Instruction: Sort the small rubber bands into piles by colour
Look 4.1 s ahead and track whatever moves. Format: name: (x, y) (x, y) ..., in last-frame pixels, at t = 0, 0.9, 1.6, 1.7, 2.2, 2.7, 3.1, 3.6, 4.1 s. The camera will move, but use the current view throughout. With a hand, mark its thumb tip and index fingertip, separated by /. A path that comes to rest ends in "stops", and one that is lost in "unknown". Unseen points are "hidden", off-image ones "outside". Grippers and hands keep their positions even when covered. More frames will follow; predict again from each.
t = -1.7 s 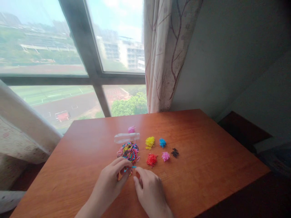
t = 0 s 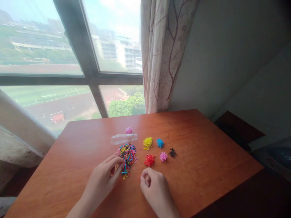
blue rubber band: hidden hidden (128, 165) (128, 164) (129, 165) (131, 172) (141, 163) (161, 145) hidden
left hand: (122, 165)/(124, 166) (117, 169)/(119, 170) (116, 169)/(120, 169) (118, 169)/(122, 169) (116, 172)/(121, 171) (112, 172)/(120, 168) (115, 171)/(121, 168) (116, 171)/(121, 170) (116, 176)/(122, 175)
right hand: (145, 177)/(143, 182) (142, 166)/(138, 167) (131, 169)/(130, 172) (132, 169)/(130, 172) (133, 169)/(129, 168) (136, 173)/(133, 174) (147, 165)/(144, 168) (166, 145)/(163, 147) (162, 150)/(161, 153)

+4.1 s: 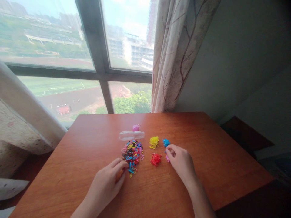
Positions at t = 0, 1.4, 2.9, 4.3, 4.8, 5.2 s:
left hand: (123, 171)/(129, 170) (156, 149)/(156, 152) (155, 149)/(156, 149) (126, 177)/(131, 177) (125, 174)/(128, 174) (123, 172)/(127, 170)
right hand: (169, 150)/(167, 153) (141, 175)/(138, 177) (184, 154)/(182, 155) (140, 175)/(136, 176) (143, 176)/(140, 180) (143, 177)/(141, 182)

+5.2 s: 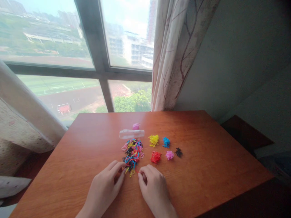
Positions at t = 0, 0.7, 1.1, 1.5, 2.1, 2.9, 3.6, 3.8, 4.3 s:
blue rubber band: hidden hidden hidden hidden hidden (156, 147) (164, 137) hidden hidden
blue rubber band: hidden hidden hidden hidden (136, 168) (143, 177) (145, 176) (161, 161) (167, 144)
left hand: (123, 170)/(127, 168) (125, 170)/(128, 168) (131, 169)/(132, 169) (129, 167)/(132, 166) (128, 168)/(130, 168) (151, 150)/(153, 152) (163, 140)/(161, 139) (153, 144)/(153, 144) (122, 164)/(123, 164)
right hand: (143, 175)/(141, 179) (159, 163)/(156, 166) (142, 174)/(139, 178) (143, 175)/(140, 179) (141, 173)/(137, 173) (149, 178)/(147, 182) (151, 176)/(149, 181) (166, 163)/(164, 167) (172, 145)/(170, 147)

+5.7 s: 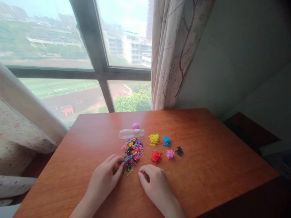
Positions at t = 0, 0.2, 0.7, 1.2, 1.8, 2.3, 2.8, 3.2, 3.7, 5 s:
blue rubber band: (126, 160) (127, 161) (127, 162) (127, 163) (128, 164) (144, 159) (167, 138) hidden hidden hidden
blue rubber band: hidden hidden (129, 163) (129, 163) (130, 165) (151, 171) (154, 173) (164, 166) (169, 140) hidden
left hand: (124, 164)/(125, 165) (123, 165)/(126, 164) (124, 166)/(126, 165) (125, 165)/(126, 167) (127, 167)/(129, 169) (139, 161)/(143, 163) (165, 142)/(164, 144) (156, 146)/(157, 146) (129, 163)/(131, 163) (128, 164)/(131, 163)
right hand: (142, 174)/(139, 178) (140, 170)/(136, 170) (134, 168)/(130, 164) (133, 167)/(128, 166) (134, 166)/(130, 167) (156, 174)/(153, 176) (160, 176)/(156, 178) (170, 169)/(165, 169) (173, 141)/(171, 143) (142, 157)/(139, 160)

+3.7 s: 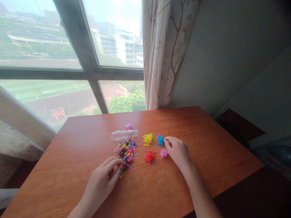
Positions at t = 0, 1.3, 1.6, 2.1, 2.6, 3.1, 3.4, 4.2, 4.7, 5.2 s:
blue rubber band: hidden (132, 157) (134, 158) (158, 153) (164, 138) (162, 139) hidden hidden hidden hidden
red rubber band: hidden hidden hidden hidden hidden hidden hidden hidden (126, 159) (145, 156)
left hand: (121, 166)/(124, 166) (121, 166)/(124, 166) (121, 166)/(124, 166) (122, 167)/(125, 168) (121, 167)/(125, 167) (121, 167)/(124, 167) (118, 166)/(121, 164) (126, 162)/(127, 161) (124, 161)/(125, 161) (141, 156)/(143, 159)
right hand: (167, 141)/(165, 143) (136, 159)/(133, 162) (138, 159)/(135, 161) (163, 156)/(160, 156) (168, 139)/(166, 139) (165, 140)/(163, 138) (152, 154)/(148, 153) (139, 170)/(134, 173) (136, 171)/(132, 170) (141, 172)/(136, 174)

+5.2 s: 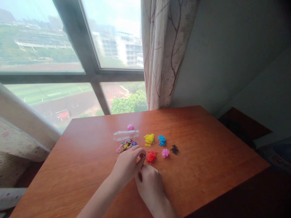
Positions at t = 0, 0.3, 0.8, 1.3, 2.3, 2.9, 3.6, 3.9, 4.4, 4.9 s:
black rubber band: hidden hidden hidden hidden hidden (129, 172) (175, 151) (174, 151) hidden hidden
left hand: (142, 156)/(144, 159) (147, 155)/(149, 157) (127, 165)/(130, 165) (119, 176)/(124, 174) (122, 175)/(126, 172) (116, 172)/(119, 171) (117, 174)/(120, 172) (117, 178)/(121, 177) (115, 178)/(118, 180) (117, 175)/(119, 178)
right hand: (142, 172)/(138, 174) (147, 176)/(142, 180) (154, 165)/(150, 168) (157, 160)/(154, 161) (142, 175)/(137, 174) (135, 173)/(131, 175) (178, 152)/(177, 152) (177, 154)/(176, 153) (166, 161)/(163, 160) (138, 172)/(136, 174)

